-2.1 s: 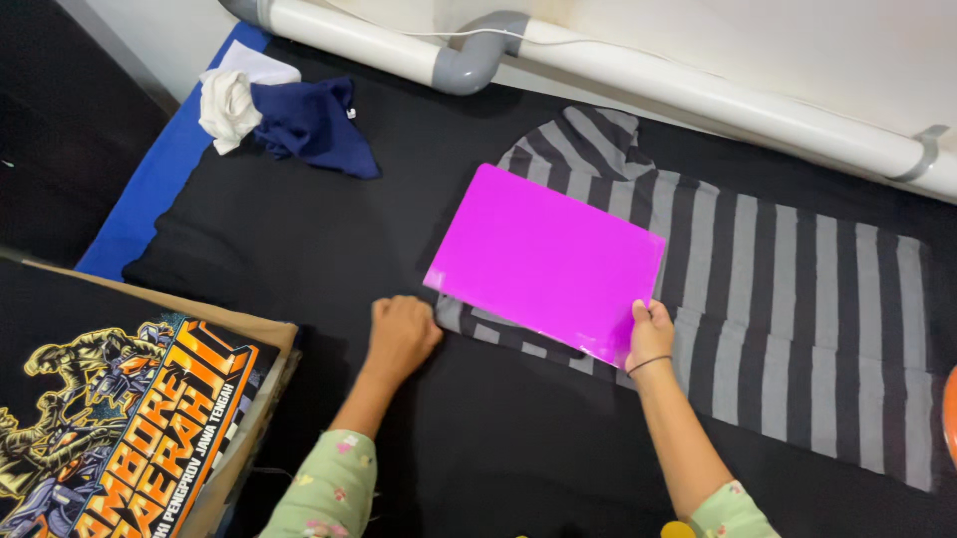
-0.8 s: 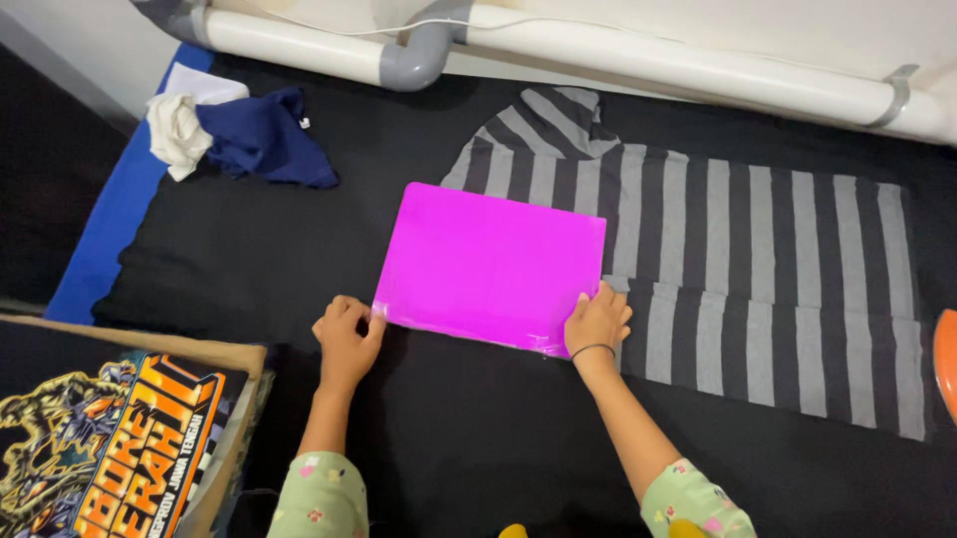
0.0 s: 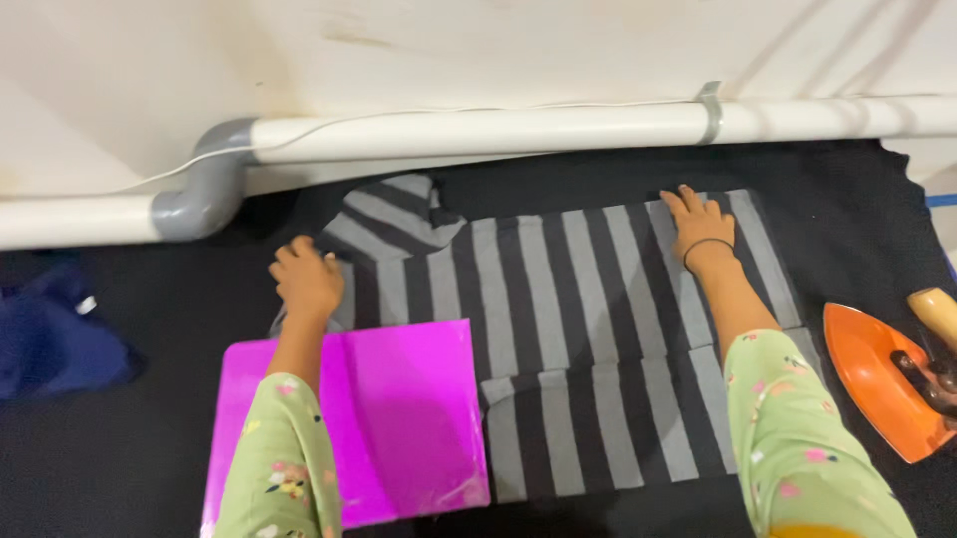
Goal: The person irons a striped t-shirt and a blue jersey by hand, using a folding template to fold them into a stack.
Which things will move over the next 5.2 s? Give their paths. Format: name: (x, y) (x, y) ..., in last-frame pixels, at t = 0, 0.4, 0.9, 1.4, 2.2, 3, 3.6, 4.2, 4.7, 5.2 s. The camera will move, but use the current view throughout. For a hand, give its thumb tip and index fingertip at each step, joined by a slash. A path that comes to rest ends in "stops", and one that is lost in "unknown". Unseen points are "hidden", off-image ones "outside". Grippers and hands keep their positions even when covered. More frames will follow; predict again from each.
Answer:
magenta folding board: (356, 426) (356, 426) (356, 426) (271, 437) (79, 497) (79, 497) (79, 497) (79, 497) (80, 500) (289, 384)
gray and black striped t-shirt: (553, 336) (578, 356) (550, 377) (553, 394) (569, 406) (551, 404) (550, 397) (541, 409) (612, 425) (612, 425)
orange iron with wooden handle: (894, 377) (894, 377) (894, 377) (716, 378) (472, 381) (847, 365) stops
left hand: (329, 262)/(305, 251) (283, 291)/(283, 286) (308, 407)/(314, 396) (237, 431)/(210, 433) (334, 384)/(332, 350) (372, 465)/(380, 462) (310, 400)/(312, 396) (362, 434)/(347, 396) (314, 517)/(283, 490) (238, 511)/(238, 510)
right hand: (685, 236)/(670, 201) (778, 265)/(790, 259) (883, 354)/(879, 327) unknown

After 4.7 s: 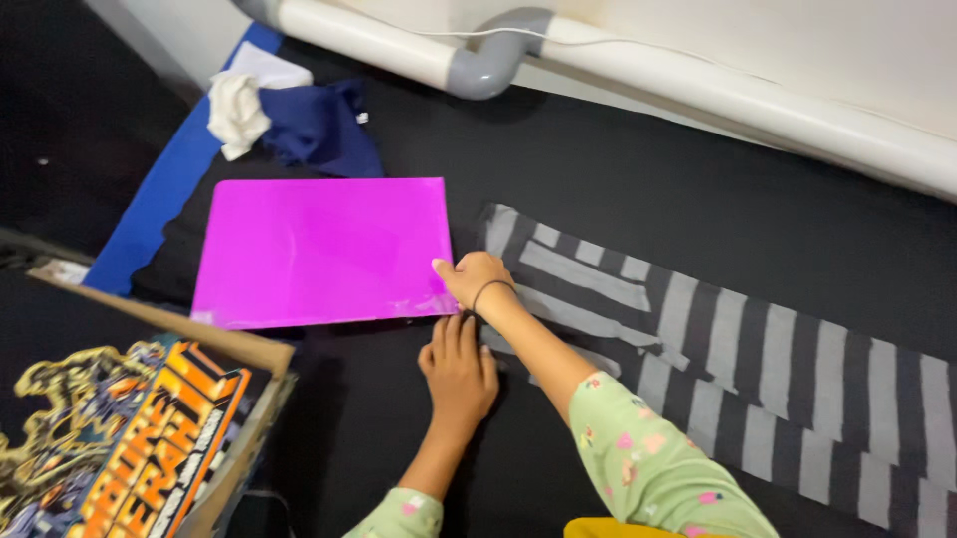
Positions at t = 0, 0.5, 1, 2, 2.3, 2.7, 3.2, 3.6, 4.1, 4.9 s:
magenta folding board: (329, 251) (543, 230) (582, 314) (571, 307) (719, 306) (914, 424) (814, 398) (813, 393) (780, 384) (641, 312)
gray and black striped t-shirt: (703, 366) (703, 366) (703, 366) (703, 366) (703, 366) (703, 366) (703, 366) (641, 347) (667, 353) (789, 401)
left hand: (484, 349)/(472, 317) (426, 316)/(425, 316) (455, 321)/(455, 311) (442, 318)/(449, 312) (703, 338)/(726, 323) (742, 369)/(744, 330) (733, 370)/(727, 328) (728, 368)/(723, 326) (731, 372)/(723, 328) (588, 277)/(579, 226)
right hand: (438, 261)/(453, 271) (662, 297)/(658, 298) (666, 384)/(671, 384) (627, 320)/(649, 296) (701, 324)/(706, 305) outside outside (945, 446)/outside (909, 437)/(911, 397) outside

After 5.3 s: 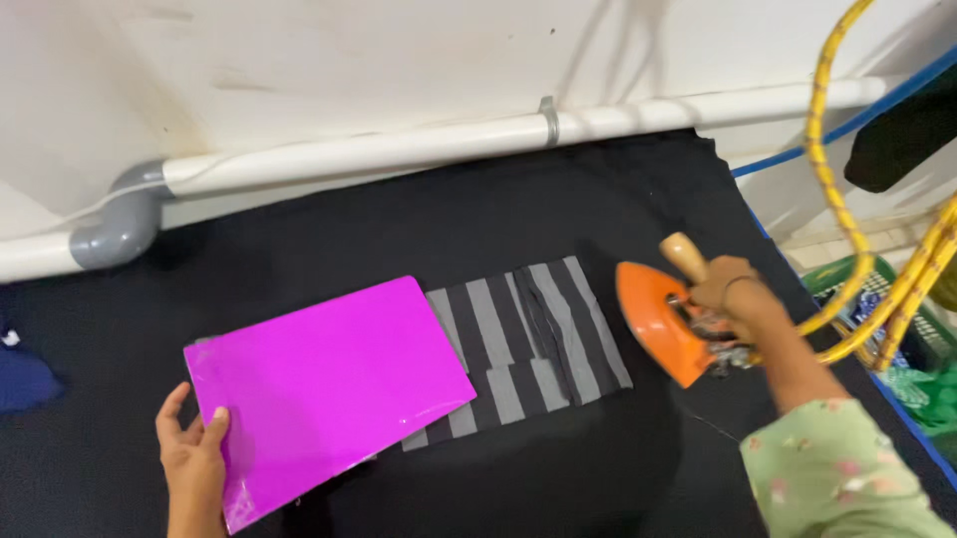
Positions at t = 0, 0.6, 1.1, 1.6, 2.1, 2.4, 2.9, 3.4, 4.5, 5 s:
magenta folding board: (326, 396) (354, 360) (495, 360) (504, 351) (523, 338) (381, 338) (170, 382) (171, 380) (319, 342) (304, 321)
gray and black striped t-shirt: (486, 356) (486, 356) (486, 356) (321, 403) (317, 409) (252, 462) (283, 417) (296, 399) (400, 383) (395, 377)
orange iron with wooden handle: (673, 317) (580, 391) (708, 323) stops
left hand: (219, 416)/(184, 394) (242, 397)/(205, 376) (402, 359)/(381, 335) (432, 372)/(419, 347) (434, 388)/(428, 366) (369, 381)/(377, 374) (182, 430)/(172, 405) (207, 429)/(187, 401) (299, 359)/(303, 350) (267, 339)/(272, 337)
right hand: (686, 303)/(708, 289) (598, 365)/(600, 356) (631, 312)/(631, 305) (593, 339)/(604, 325) (598, 315)/(605, 308) (357, 314)/(381, 284) (327, 363)/(332, 343) (369, 357)/(371, 353) (505, 390)/(486, 362) (477, 390)/(502, 360)

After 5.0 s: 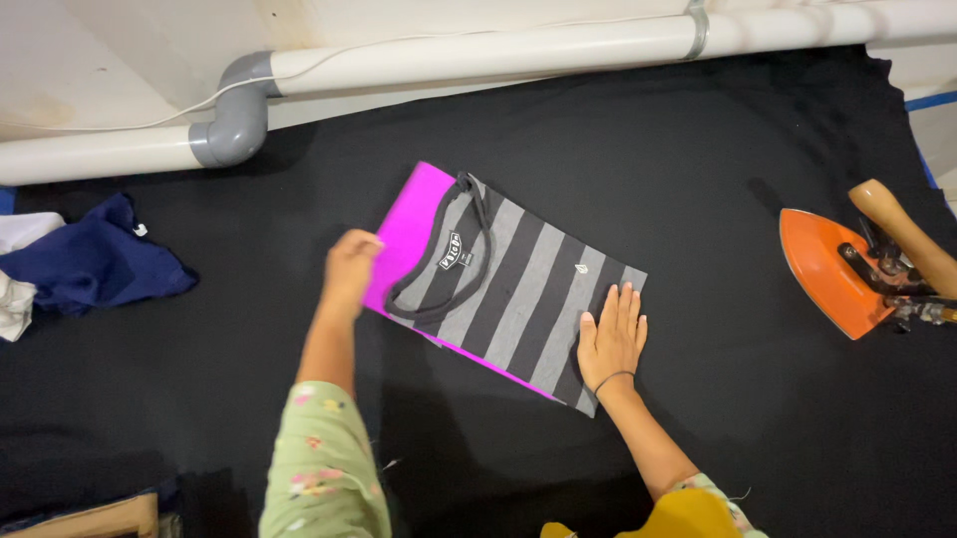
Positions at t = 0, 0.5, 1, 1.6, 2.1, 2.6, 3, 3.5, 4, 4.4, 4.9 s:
magenta folding board: (407, 232) (306, 279) (309, 290) stops
gray and black striped t-shirt: (516, 294) (524, 304) (563, 300) (602, 313) (588, 311) (579, 329) (582, 321) (586, 285) (582, 303) (586, 303) (576, 363)
orange iron with wooden handle: (848, 269) (848, 269) (848, 269) (848, 269) (847, 273) (605, 276) (628, 273) (613, 356) (646, 335) (780, 287) (799, 293)
left hand: (374, 246)/(379, 245) (270, 293)/(230, 295) (456, 334)/(432, 321) (553, 334)/(565, 308) (483, 332)/(473, 324) (475, 347)/(469, 348) (459, 343)/(460, 348) (454, 333)/(459, 338) (506, 330)/(503, 305) (510, 313)/(483, 291) (468, 341)/(466, 330)
right hand: (587, 316)/(614, 288) (583, 317)/(615, 287) (657, 301)/(670, 309) (668, 336)/(697, 294) (886, 240)/(904, 227) (618, 253)/(633, 234) (633, 247)/(649, 229) (624, 345)/(622, 326) (663, 314)/(678, 305) (806, 263)/(854, 233) (704, 368)/(690, 375)

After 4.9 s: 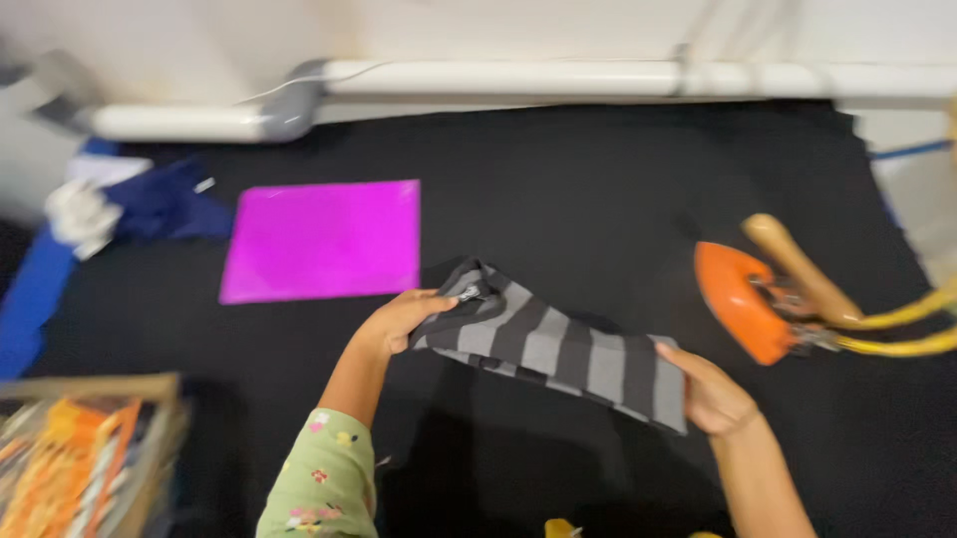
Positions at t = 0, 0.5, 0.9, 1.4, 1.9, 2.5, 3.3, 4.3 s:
gray and black striped t-shirt: (546, 344) (76, 418) (79, 463) (79, 476) hidden hidden hidden hidden
blue jersey: hidden hidden hidden hidden outside outside outside (591, 364)
left hand: (449, 302)/(450, 298) outside outside outside unknown
right hand: (652, 348)/(642, 356) (157, 486)/(174, 416) (85, 537)/(131, 480) outside (309, 473)/(343, 419) outside outside (837, 373)/(837, 271)

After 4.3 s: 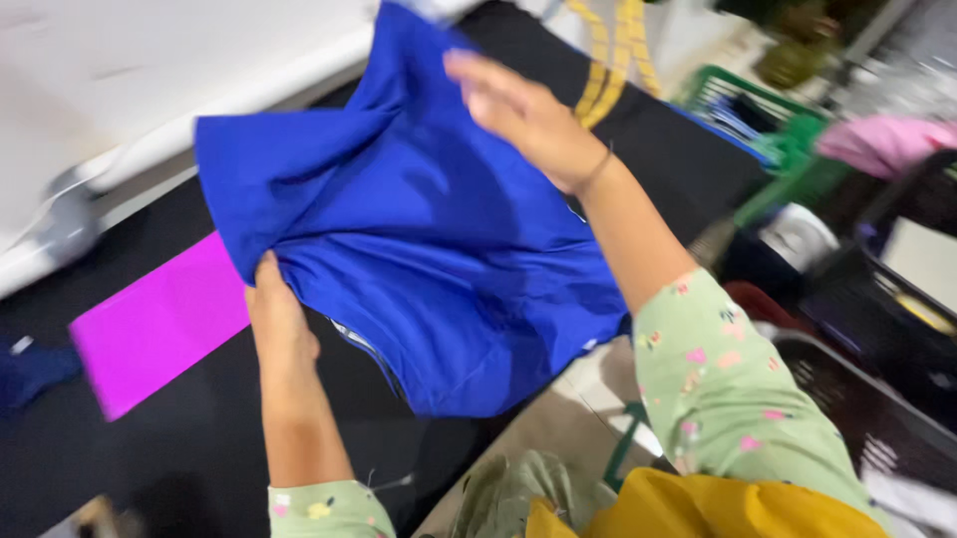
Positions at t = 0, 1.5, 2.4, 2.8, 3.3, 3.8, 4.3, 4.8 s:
magenta folding board: (167, 318) (167, 318) (167, 318) (167, 318) (167, 318) (117, 327) (67, 367) (35, 387)
blue jersey: (434, 239) (342, 250) (379, 261) (177, 184) (340, 229) (340, 229) (348, 227) (378, 198)
left hand: (280, 256)/(262, 256) (417, 312)/(427, 332) (314, 344)/(312, 333) outside (358, 272)/(375, 250) (180, 366)/(166, 350) (152, 386)/(121, 384) (251, 295)/(260, 304)
right hand: (484, 108)/(466, 65) (429, 258)/(415, 253) (453, 272)/(459, 268) outside (473, 87)/(479, 66) (514, 116)/(520, 115) (506, 240)/(511, 243) (576, 204)/(574, 202)

